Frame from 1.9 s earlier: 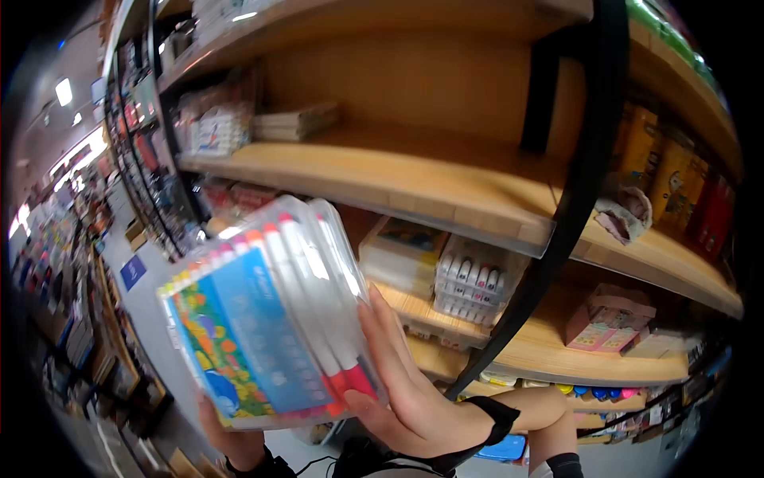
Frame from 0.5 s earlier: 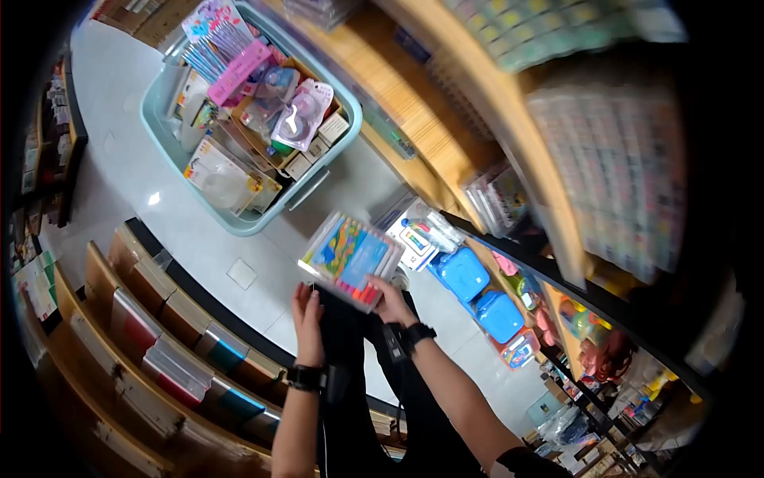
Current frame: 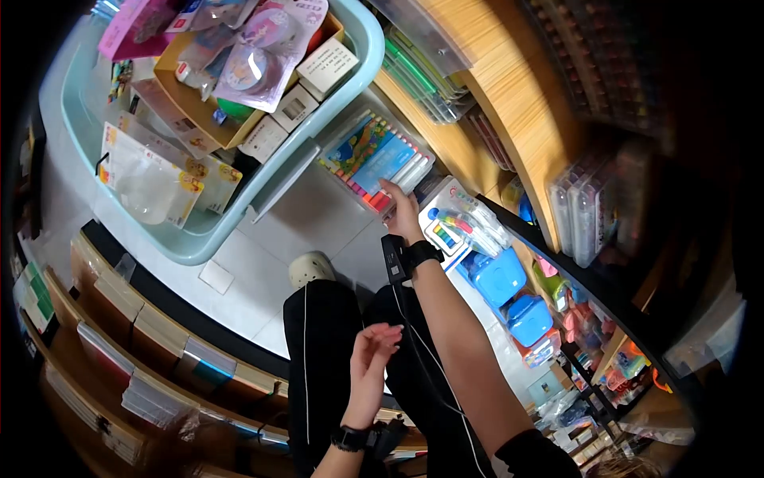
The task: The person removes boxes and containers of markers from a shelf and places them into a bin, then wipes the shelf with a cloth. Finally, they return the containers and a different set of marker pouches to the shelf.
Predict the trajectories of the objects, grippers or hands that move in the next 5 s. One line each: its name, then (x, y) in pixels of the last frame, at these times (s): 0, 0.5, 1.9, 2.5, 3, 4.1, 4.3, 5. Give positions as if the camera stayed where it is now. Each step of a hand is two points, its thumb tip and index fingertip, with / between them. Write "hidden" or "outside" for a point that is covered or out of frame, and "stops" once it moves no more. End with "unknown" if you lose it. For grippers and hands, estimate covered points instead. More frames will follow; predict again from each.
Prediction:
clear marker cases with blue floral label: (374, 161) (375, 170) (389, 165) (394, 162) stops
left hand: (386, 342)/(389, 328) (401, 338)/(404, 324) (348, 353)/(352, 334) (344, 383)/(342, 367) unknown
right hand: (383, 183)/(387, 179) (387, 194)/(385, 186) (333, 185)/(334, 178) (347, 312)/(343, 292) unknown

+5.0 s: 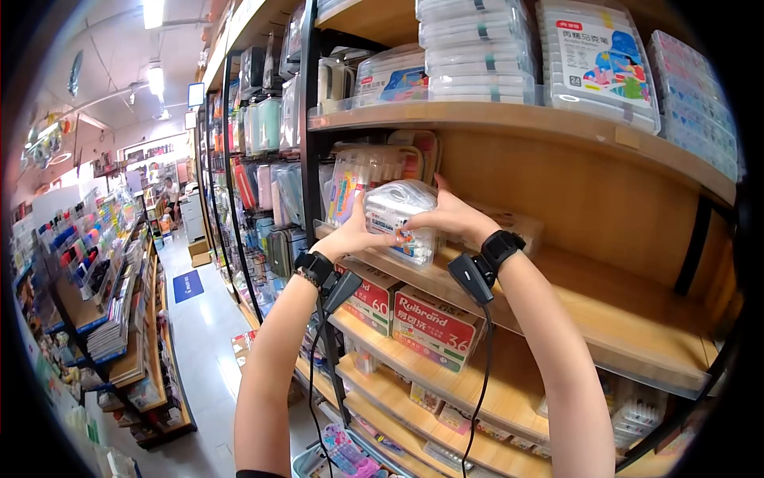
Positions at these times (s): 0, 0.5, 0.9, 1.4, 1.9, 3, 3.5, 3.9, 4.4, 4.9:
stack of small white marker cases with handles: (401, 220) (433, 227) (422, 228) (376, 197) outside outside outside outside outside outside
left hand: (397, 241)/(364, 193) (403, 226)/(405, 211) (407, 236)/(409, 222) (364, 269)/(345, 216) outside outside outside outside outside outside
right hand: (407, 226)/(431, 182) (439, 235)/(448, 192) (438, 243)/(441, 200) (434, 261)/(416, 140) outside/(437, 476) outside outside outside outside outside

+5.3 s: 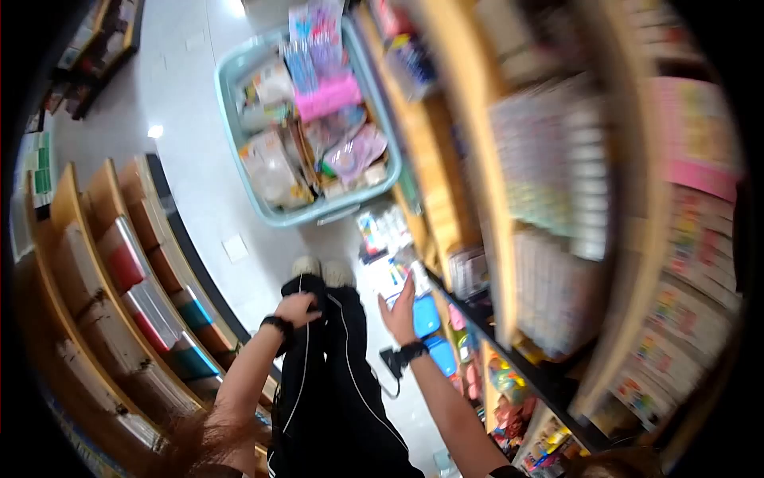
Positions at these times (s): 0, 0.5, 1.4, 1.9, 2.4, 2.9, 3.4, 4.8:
left hand: (320, 313)/(313, 306) outside unknown

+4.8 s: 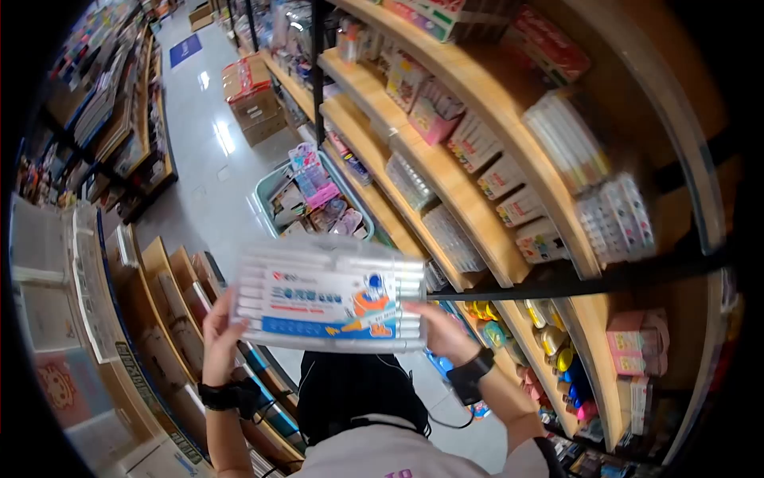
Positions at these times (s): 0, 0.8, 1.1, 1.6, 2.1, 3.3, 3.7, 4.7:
stack of wide flat marker cases with astronaut label: (331, 299) (351, 294) (350, 290) (348, 291) (350, 294) (345, 287) stops
left hand: (245, 323)/(238, 286) (321, 299)/(328, 300) (337, 309)/(346, 310) (338, 301)/(344, 300) (337, 298)/(343, 299) (332, 235)/(334, 227) (279, 67)/(286, 59) (204, 172)/(205, 167)
right hand: (408, 307)/(392, 300) (371, 317)/(372, 318) (363, 305)/(363, 306) (359, 303)/(360, 303) (363, 306)/(361, 308) (407, 253)/(398, 241) unknown

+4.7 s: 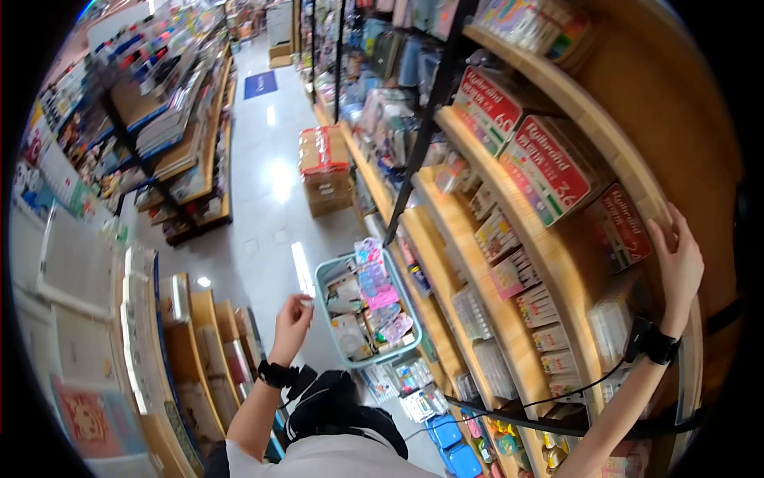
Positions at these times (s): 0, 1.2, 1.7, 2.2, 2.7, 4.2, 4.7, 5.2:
stack of marker cases with pastel pink and purple label: (522, 20) (522, 20) (522, 20) (522, 20) (530, 19) (529, 6) (495, 23) (382, 157)
left hand: (312, 308)/(312, 302) (252, 162)/(251, 155) (295, 159)/(296, 155) (387, 70)/(391, 66) (503, 4)/outside (497, 13)/outside (478, 36)/(502, 18) (360, 166)/(387, 158)
right hand: (659, 224)/(674, 206) (648, 214)/(660, 194) (633, 204)/(661, 178) (573, 49)/(628, 62) outside/(565, 9) outside (453, 8)/outside (340, 105)/(406, 96)

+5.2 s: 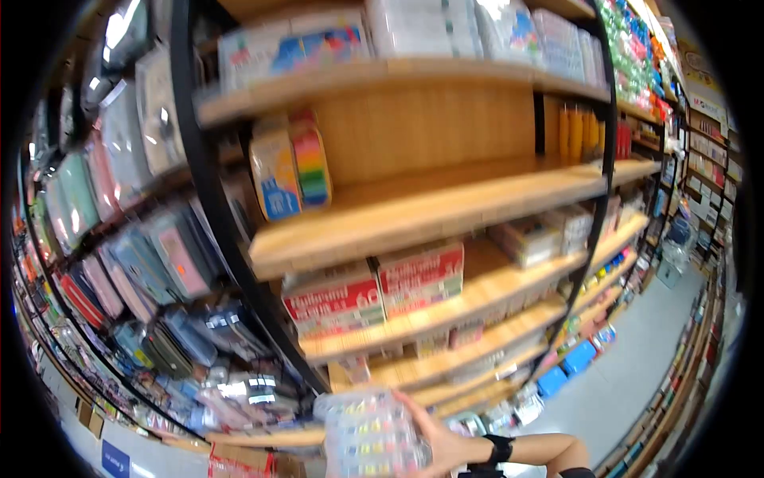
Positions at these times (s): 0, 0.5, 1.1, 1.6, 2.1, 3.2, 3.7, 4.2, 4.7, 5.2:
stack of marker cases with pastel pink and purple label: (370, 434) outside (525, 463) (539, 442) (589, 396) (515, 435) stops
left hand: (376, 457)/(357, 428) outside/(404, 474) (513, 469)/(504, 467) (526, 447)/(522, 447) (586, 406)/(574, 411) (515, 437)/(504, 443) (518, 439)/(502, 446) (539, 454)/(532, 457) (544, 476)/(554, 474) outside
right hand: (405, 472)/(397, 399) (452, 473)/(449, 458) (544, 433)/(527, 436) (554, 422)/(539, 426) (591, 384)/(582, 396) (515, 431)/(514, 434) (516, 429)/(520, 427) (556, 384)/(556, 388) (574, 365)/(568, 361) (573, 405)/(578, 404)

